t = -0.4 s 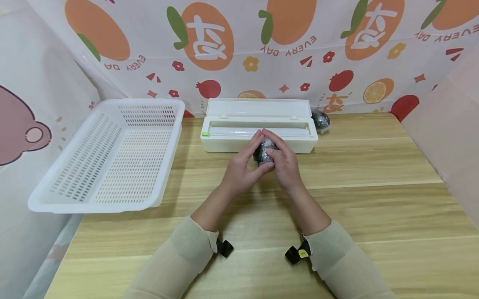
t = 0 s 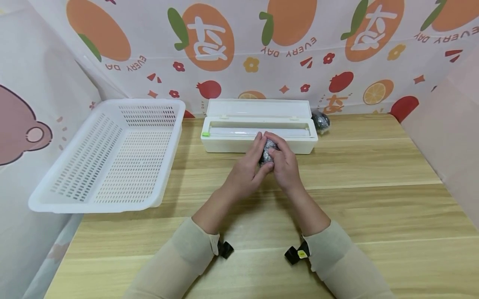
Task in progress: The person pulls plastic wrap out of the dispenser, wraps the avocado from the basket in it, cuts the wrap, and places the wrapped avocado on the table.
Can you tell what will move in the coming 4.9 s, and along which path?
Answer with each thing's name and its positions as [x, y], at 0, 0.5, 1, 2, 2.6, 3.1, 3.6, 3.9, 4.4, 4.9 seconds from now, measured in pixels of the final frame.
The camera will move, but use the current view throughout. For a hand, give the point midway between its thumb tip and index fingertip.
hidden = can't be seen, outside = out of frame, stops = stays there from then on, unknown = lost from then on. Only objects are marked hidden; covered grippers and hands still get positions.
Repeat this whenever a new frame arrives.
plastic-wrapped dark avocado: [267, 153] [266, 155] [268, 145] [254, 153] [249, 151] [252, 151] [254, 151] [256, 150] stops
left hand: [257, 149] [258, 151] [252, 145] [238, 137] [241, 141] [242, 145] [241, 144] [242, 142] [220, 139] [200, 135]
right hand: [255, 141] [254, 141] [255, 136] [239, 151] [235, 153] [238, 152] [241, 150] [244, 149] stops

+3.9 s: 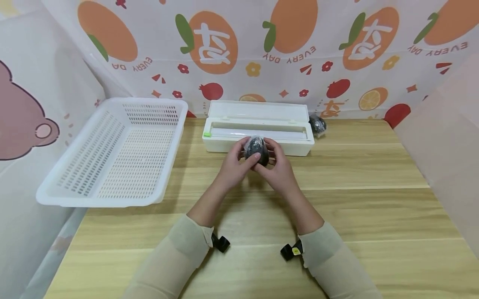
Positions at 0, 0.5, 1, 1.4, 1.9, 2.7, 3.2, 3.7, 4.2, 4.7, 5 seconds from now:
plastic-wrapped dark avocado: [256, 151] [258, 153] [258, 153] [268, 153] [291, 149] [351, 133] [351, 134] [349, 134] [327, 159] [265, 169] [251, 164]
left hand: [243, 144] [222, 140] [203, 135] [205, 133] [206, 134] stops
right hand: [245, 150] [246, 152] [246, 153] [254, 153] [277, 149] [336, 127] [337, 131] [334, 134] [311, 161] [252, 171] [239, 165]

